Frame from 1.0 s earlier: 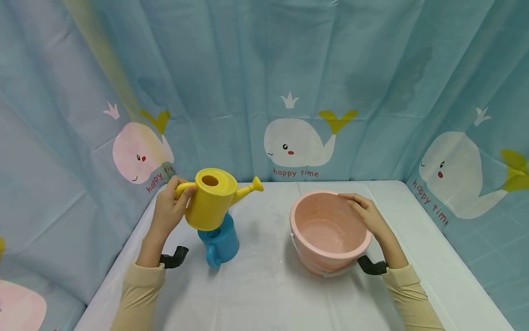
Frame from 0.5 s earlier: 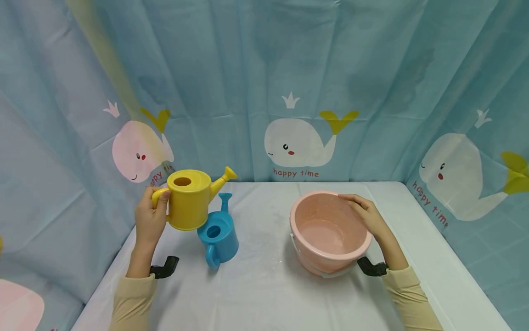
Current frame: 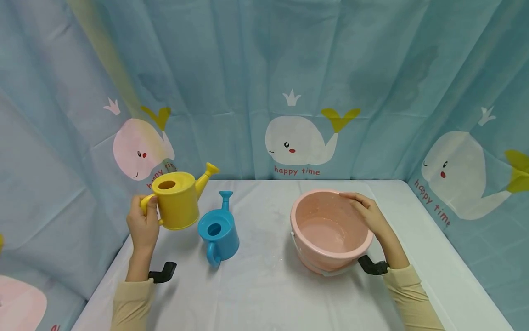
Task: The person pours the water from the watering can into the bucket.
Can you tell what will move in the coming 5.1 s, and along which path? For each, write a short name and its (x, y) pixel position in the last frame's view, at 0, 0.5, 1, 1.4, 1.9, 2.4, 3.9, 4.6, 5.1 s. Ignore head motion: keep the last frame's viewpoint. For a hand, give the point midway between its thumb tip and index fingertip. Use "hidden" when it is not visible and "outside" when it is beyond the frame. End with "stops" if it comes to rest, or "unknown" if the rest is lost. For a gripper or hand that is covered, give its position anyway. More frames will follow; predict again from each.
yellow watering can: (177, 200) (176, 206) (176, 211) (174, 213) (174, 215) stops
left hand: (144, 200) (146, 207) (147, 212) (146, 216) (148, 220) (148, 223) (143, 226) (167, 229) (192, 241)

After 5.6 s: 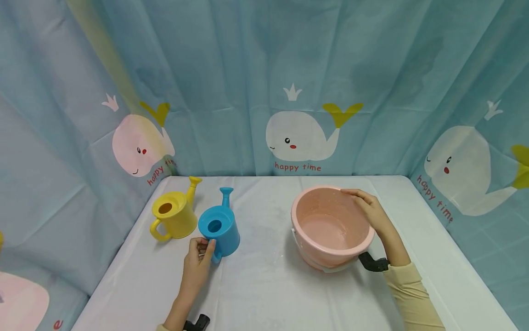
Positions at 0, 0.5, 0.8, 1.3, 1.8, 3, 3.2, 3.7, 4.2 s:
blue watering can: (219, 231) (219, 231) (218, 230) (217, 225) (216, 224) (219, 219) (225, 219) (236, 218) (248, 218)
left hand: (203, 244) (209, 245) (205, 244) (197, 236) (193, 234) (191, 222) (196, 220) (207, 217) (219, 214)

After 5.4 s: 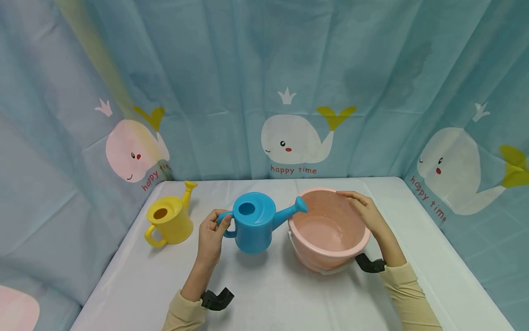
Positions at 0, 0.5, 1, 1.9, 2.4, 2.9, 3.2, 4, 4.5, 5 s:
left hand: (225, 216) (225, 214) (226, 211) (228, 208) (228, 208) (229, 208) (229, 207) (231, 206) stops

